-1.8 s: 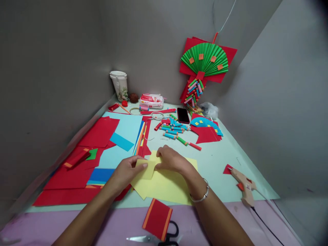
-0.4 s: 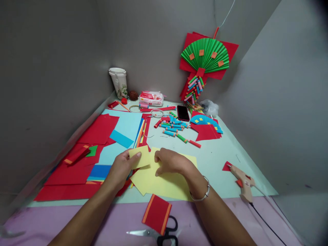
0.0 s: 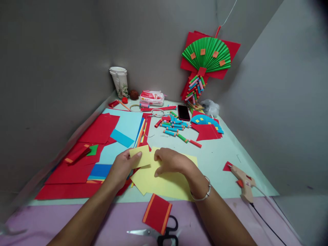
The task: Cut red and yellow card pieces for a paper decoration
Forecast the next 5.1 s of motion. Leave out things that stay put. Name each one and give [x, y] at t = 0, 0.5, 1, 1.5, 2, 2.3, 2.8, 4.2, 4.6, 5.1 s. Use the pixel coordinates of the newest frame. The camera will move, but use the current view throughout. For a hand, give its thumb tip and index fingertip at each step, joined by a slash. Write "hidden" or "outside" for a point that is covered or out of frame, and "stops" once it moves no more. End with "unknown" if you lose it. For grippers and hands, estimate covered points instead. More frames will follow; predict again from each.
stack of small yellow card pieces: [140, 156] [141, 156] [141, 156] [143, 155] [147, 162] [138, 154] [139, 154] [139, 154] [139, 154] [145, 164]
small yellow card piece: hidden hidden [159, 166] [162, 149] [152, 159] hidden hidden hidden hidden hidden
left hand: [144, 151]/[144, 150] [144, 152]/[144, 151] [144, 152]/[144, 150] [143, 151]/[146, 149] [151, 160]/[152, 154] [142, 151]/[142, 147] [143, 151]/[142, 147] [142, 151]/[142, 147] [143, 153]/[143, 148] [150, 160]/[151, 158]
right hand: [156, 177]/[157, 163] [157, 176]/[157, 166] [165, 160]/[158, 159] [167, 144]/[164, 143] [154, 150]/[154, 146] [159, 165]/[160, 153] [158, 167]/[160, 155] [162, 159]/[161, 152] [159, 164]/[163, 151] [159, 158]/[164, 148]

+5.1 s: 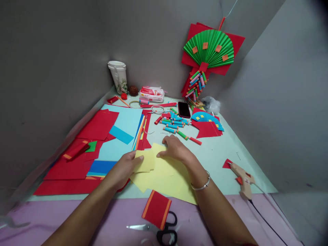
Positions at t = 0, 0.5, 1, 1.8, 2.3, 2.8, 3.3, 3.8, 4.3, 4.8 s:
stack of small yellow card pieces: [144, 161] [146, 163] [146, 162] [146, 163] [146, 162] [146, 160] [149, 161] [151, 161] [133, 148] [135, 149]
small yellow card piece: [159, 150] [158, 150] [162, 143] hidden hidden hidden hidden hidden hidden hidden
small yellow card piece: hidden hidden hidden hidden [171, 165] [176, 156] [164, 167] [157, 159] hidden hidden
small yellow card piece: [141, 181] [141, 181] [141, 181] [141, 181] [141, 181] [141, 181] [141, 181] [141, 181] [142, 180] [155, 151]
left hand: [149, 157]/[150, 154] [152, 161]/[153, 157] [151, 159]/[152, 156] [149, 158]/[152, 155] [150, 158]/[152, 154] [148, 155]/[150, 152] [154, 155]/[157, 153] [151, 154]/[155, 152] [135, 145]/[135, 141] [135, 146]/[135, 143]
right hand: [158, 155]/[163, 145] [162, 149]/[164, 147] [167, 138]/[168, 139] [168, 164]/[168, 154] [168, 168]/[167, 161] [183, 150]/[179, 150] [158, 158]/[158, 152] [153, 147]/[155, 144] [143, 183]/[141, 166] [159, 146]/[164, 145]

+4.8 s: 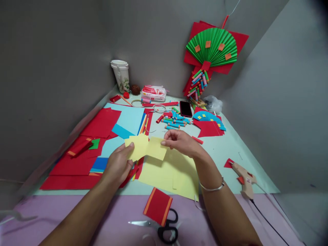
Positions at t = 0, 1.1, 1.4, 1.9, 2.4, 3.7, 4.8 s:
stack of small yellow card pieces: [137, 147] [139, 148] [125, 141] [126, 142] [151, 163] [129, 143] [130, 144]
large yellow card sheet: [171, 171] [172, 163] [183, 154] [195, 125] [169, 164] [140, 144] [140, 145]
thin yellow card strip: hidden hidden [171, 167] [171, 167] [171, 167] [171, 167] [169, 160]
left hand: [137, 144]/[137, 140] [142, 144]/[141, 141] [127, 139]/[125, 136] [130, 139]/[127, 136] [150, 154]/[153, 151] [131, 139]/[130, 136] [130, 139]/[130, 136]
right hand: [160, 144]/[165, 143] [180, 148]/[179, 147] [192, 142]/[187, 145] [219, 122]/[213, 123] [174, 137]/[172, 137] [183, 180]/[178, 175] [176, 168]/[172, 163]

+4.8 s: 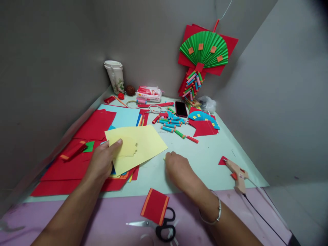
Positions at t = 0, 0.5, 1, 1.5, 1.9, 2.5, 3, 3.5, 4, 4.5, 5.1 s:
stack of small yellow card pieces: [126, 146] [129, 147] [106, 138] [116, 140] [126, 142] [156, 155] [156, 155] [157, 157] [157, 155] [164, 153] [173, 162]
large yellow card sheet: [136, 146] [140, 147] [112, 133] [108, 134] [105, 134] stops
thin yellow card strip: hidden [177, 178] [176, 185] [178, 169] [183, 156] [185, 155] stops
left hand: [126, 141]/[125, 138] [129, 142]/[129, 139] [104, 135]/[102, 133] unknown
right hand: [173, 168]/[168, 163] [186, 184]/[183, 181] [186, 183]/[184, 186] [185, 170]/[181, 170] [186, 159]/[184, 157] [171, 150]/[170, 145] [161, 158]/[160, 154] [166, 150]/[163, 157] [165, 152]/[161, 155] [168, 153]/[167, 152] [179, 160]/[175, 158]

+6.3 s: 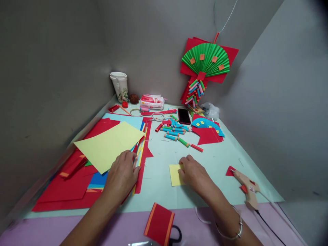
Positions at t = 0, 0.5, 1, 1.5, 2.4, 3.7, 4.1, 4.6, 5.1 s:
right hand: [183, 170]/[181, 167] [166, 183]/[164, 177] [152, 198]/[151, 190] [151, 200]/[150, 193] [151, 201]/[148, 194] [151, 197]/[148, 193] [150, 188]/[147, 184] [167, 121]/[167, 119] [165, 126]/[166, 123]

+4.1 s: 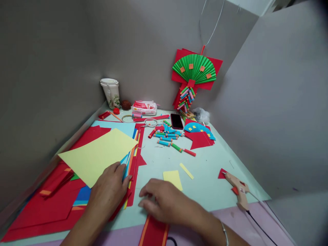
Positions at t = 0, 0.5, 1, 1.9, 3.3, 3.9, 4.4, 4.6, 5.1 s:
small red paper roll: [159, 128] [159, 128] [158, 127] [159, 115] [162, 119] stops
right hand: [144, 200]/[140, 195] [160, 127]/[161, 125] [159, 132]/[160, 129] [159, 120]/[160, 116] [151, 183]/[148, 184] stops

